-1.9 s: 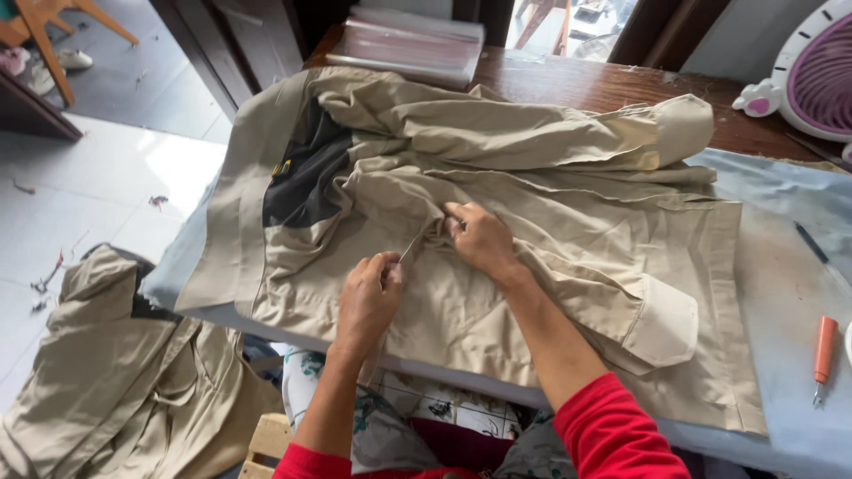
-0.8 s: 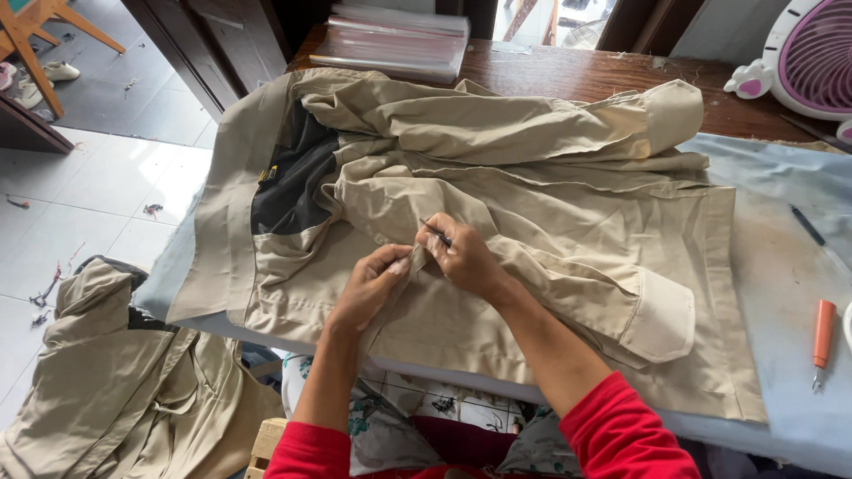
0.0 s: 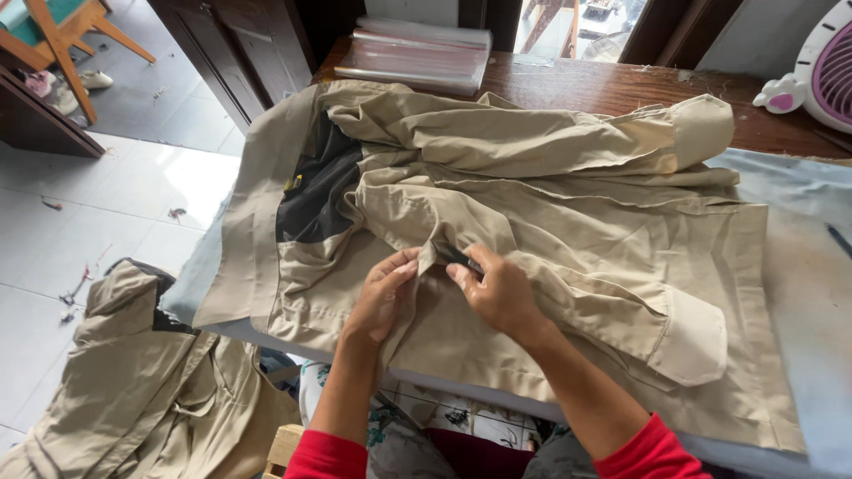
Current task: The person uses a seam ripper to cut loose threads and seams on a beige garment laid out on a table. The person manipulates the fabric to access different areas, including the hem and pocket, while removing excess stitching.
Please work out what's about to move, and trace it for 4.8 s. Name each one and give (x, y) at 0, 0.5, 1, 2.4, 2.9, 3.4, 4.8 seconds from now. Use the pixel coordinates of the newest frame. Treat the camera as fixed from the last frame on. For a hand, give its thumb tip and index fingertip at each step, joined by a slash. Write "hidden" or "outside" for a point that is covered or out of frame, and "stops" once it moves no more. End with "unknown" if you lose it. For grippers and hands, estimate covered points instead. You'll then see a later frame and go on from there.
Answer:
beige shirt with dark lining: (493, 237) (499, 235) (492, 236) (457, 248) (453, 243) (451, 245) (447, 246)
black thread snips: (458, 258) (456, 267) (453, 261) (492, 273) (473, 292) (465, 350) (460, 297)
left hand: (416, 264)/(428, 252) (416, 265)/(429, 253) (419, 266)/(432, 253) (432, 281)/(447, 262) (442, 283)/(447, 259) (442, 283)/(446, 259) (440, 292)/(443, 272)
right hand: (449, 267)/(461, 267) (448, 271)/(457, 274) (448, 265)/(453, 275) (459, 274)/(469, 300) (456, 294)/(457, 304) (467, 369)/(464, 353) (454, 293)/(458, 293)

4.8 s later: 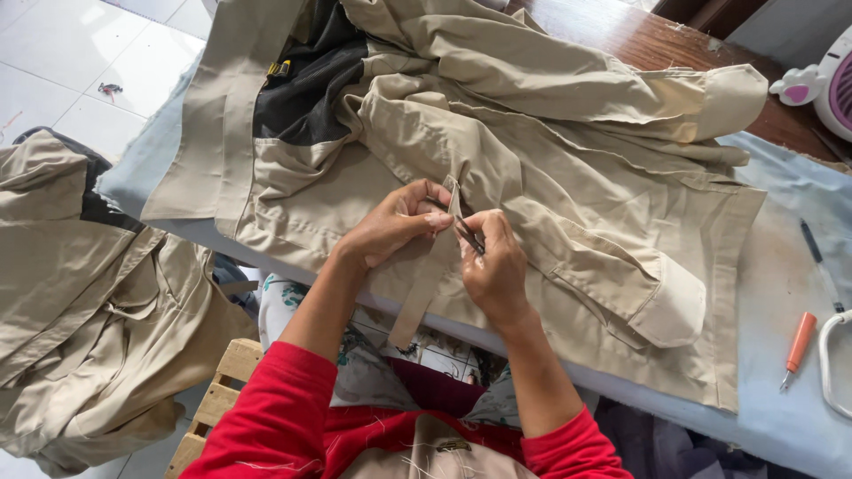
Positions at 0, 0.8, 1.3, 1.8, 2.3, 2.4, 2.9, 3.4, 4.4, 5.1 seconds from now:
beige shirt with dark lining: (466, 176) (461, 169) (460, 169) (460, 167) (462, 165) (458, 170) (460, 169) (451, 166) (465, 163) (457, 164)
black thread snips: (467, 234) (468, 233) (500, 230) (488, 247) (493, 229) (477, 235) (471, 263) (616, 276) (692, 313) (562, 320)
left hand: (451, 225)/(454, 204) (452, 230)/(455, 202) (451, 229)/(453, 205) (447, 223)/(450, 201) (449, 226)/(455, 205) (448, 222)/(454, 204) (462, 236)/(462, 215) (441, 197)/(439, 177) (331, 206)/(321, 227) (191, 41)/(204, 9)
right hand: (462, 229)/(467, 229) (465, 229)/(469, 228) (475, 233)/(470, 241) (473, 247)/(484, 235) (471, 233)/(480, 224) (455, 240)/(468, 222) (442, 260)/(463, 229) (606, 262)/(596, 262) (670, 306)/(661, 299) (543, 315)/(528, 306)

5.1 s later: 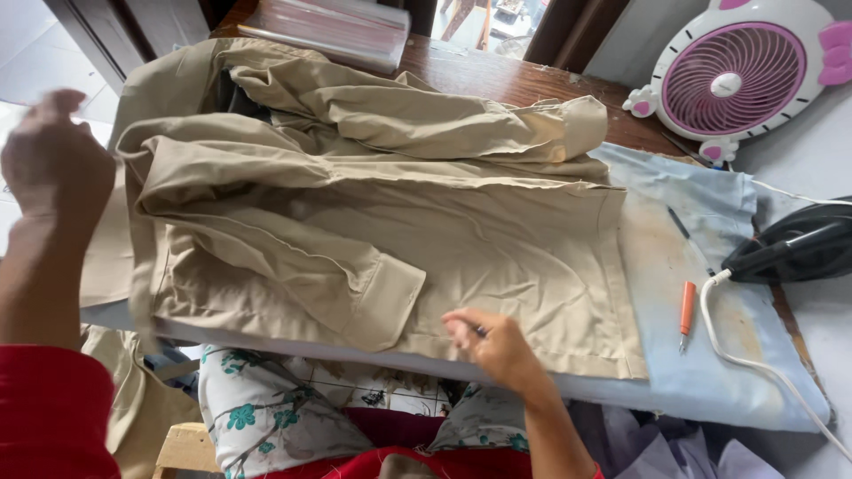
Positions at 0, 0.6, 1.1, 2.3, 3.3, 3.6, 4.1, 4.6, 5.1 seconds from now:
beige shirt with dark lining: (366, 206) (352, 206) (359, 137) (361, 231) (352, 228) (361, 228) (356, 224) (354, 219) (347, 207)
black thread snips: (477, 329) (627, 193) (791, 178) (565, 292) (441, 256) (316, 269) (302, 263) (442, 293) (592, 274)
left hand: (83, 135)/(93, 106) (251, 193)/(254, 168) (141, 23)/outside (307, 294)/(278, 246) (292, 258)/(288, 259) (289, 254)/(285, 254) (288, 251)/(286, 255) (263, 352)/(264, 378) (241, 247)/(250, 246)
right hand: (458, 328)/(445, 322) (602, 185)/(604, 192) (753, 154)/(757, 163) (553, 277)/(558, 281) (452, 275)/(442, 241) (321, 283)/(318, 258) (310, 272)/(310, 269) (422, 295)/(413, 278) (590, 280)/(581, 284)

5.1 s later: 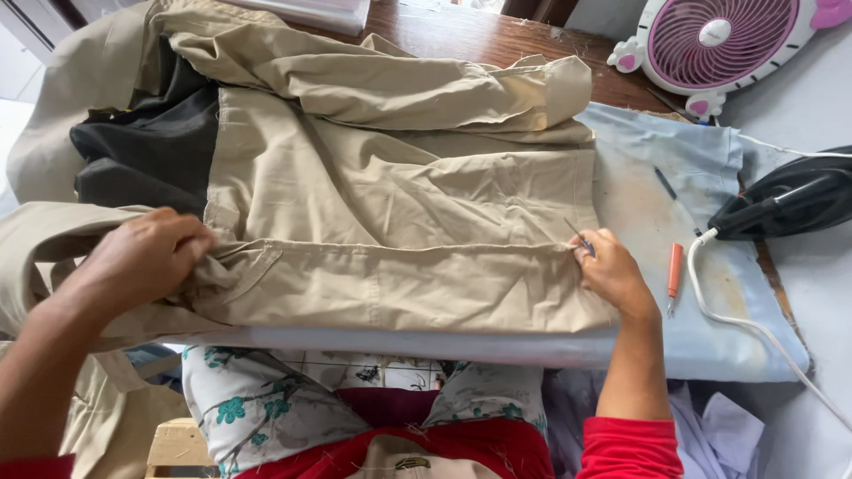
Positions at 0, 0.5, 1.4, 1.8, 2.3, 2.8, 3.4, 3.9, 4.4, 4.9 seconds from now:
beige shirt with dark lining: (319, 186) (363, 112) (348, 205) (349, 208) (352, 207) (349, 208) (346, 209) stops
black thread snips: (582, 241) (721, 212) (540, 251) (547, 254) (546, 253) (544, 253) (374, 335) (351, 326) (368, 332) (427, 325)
left hand: (204, 240)/(215, 237) (102, 124)/(73, 99) (315, 296)/(316, 274) (345, 334)/(349, 318) (345, 322)/(336, 324) (322, 308)/(326, 313) (323, 305)/(305, 284) (327, 307)/(313, 287) (329, 313)/(324, 297) (360, 348)/(364, 341)
right hand: (580, 247)/(571, 252) (708, 201)/(716, 191) (533, 258)/(531, 244) (543, 262)/(539, 244) (541, 260)/(536, 242) (541, 258)/(537, 242) (372, 343)/(362, 323) (361, 335)/(348, 323) (371, 341)/(357, 326) (417, 333)/(408, 312)

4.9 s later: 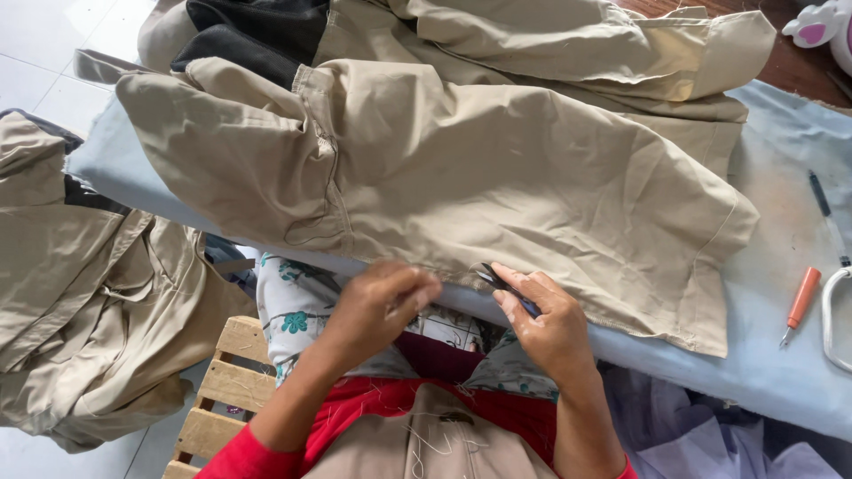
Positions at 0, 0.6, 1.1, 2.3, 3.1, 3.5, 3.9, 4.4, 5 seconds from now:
black thread snips: (507, 289) (484, 373) (478, 288) (481, 330) (472, 291) (472, 286) (499, 287) (471, 288) (465, 284)
left hand: (438, 295)/(442, 289) (451, 268)/(444, 274) (449, 262)/(444, 272) (376, 262)/(383, 256) (429, 282)/(444, 262) (430, 283)/(444, 260) (452, 281)/(452, 276) (448, 270)/(440, 277) (449, 266)/(442, 269)
right hand: (494, 294)/(490, 271) (498, 380)/(477, 356) (485, 296)/(475, 274) (473, 336)/(464, 318) (475, 305)/(471, 276) (470, 294)/(469, 265) (491, 294)/(493, 261) (480, 302)/(473, 273) (469, 297)/(461, 279)

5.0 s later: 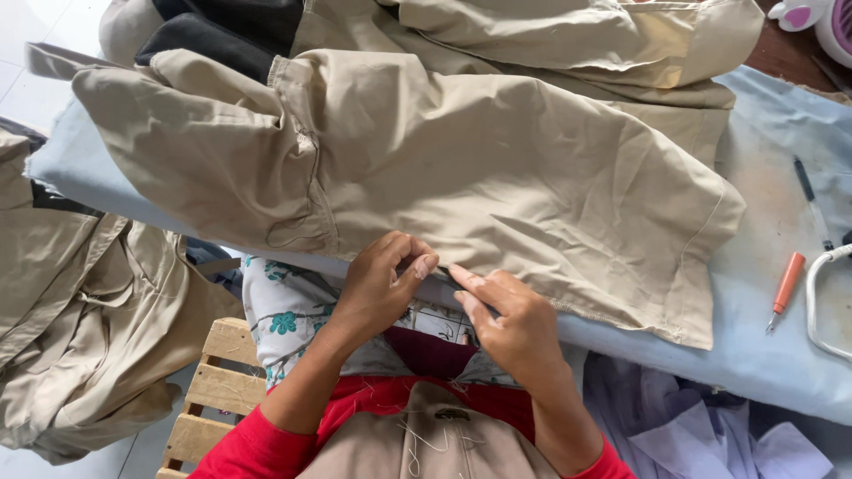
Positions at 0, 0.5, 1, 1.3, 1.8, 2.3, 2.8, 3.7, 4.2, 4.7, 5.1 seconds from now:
beige shirt with dark lining: (430, 138) (426, 134) (481, 144) (507, 144) (535, 150) (536, 149) (541, 148) (542, 146) (549, 146) (542, 146) (533, 147)
black thread snips: (453, 279) (459, 310) (735, 364) (685, 331) (725, 374) (703, 361) (698, 366) (722, 368) (717, 360) (702, 361) (724, 382)
left hand: (436, 261)/(428, 264) (429, 260)/(417, 280) (516, 300)/(505, 295) (665, 322)/(674, 313) (665, 346)/(689, 316) (683, 332)/(683, 328) (674, 331)/(675, 328) (696, 361)/(678, 359) (659, 333)/(677, 321) stops
right hand: (457, 293)/(448, 274) (463, 322)/(455, 307) (717, 351)/(715, 337) (680, 330)/(683, 325) (700, 361)/(689, 362) (695, 361)/(699, 364) (686, 363)/(696, 368) (703, 361)/(709, 363) (696, 346)/(690, 344) (688, 340)/(688, 334) (688, 362)/(693, 361)

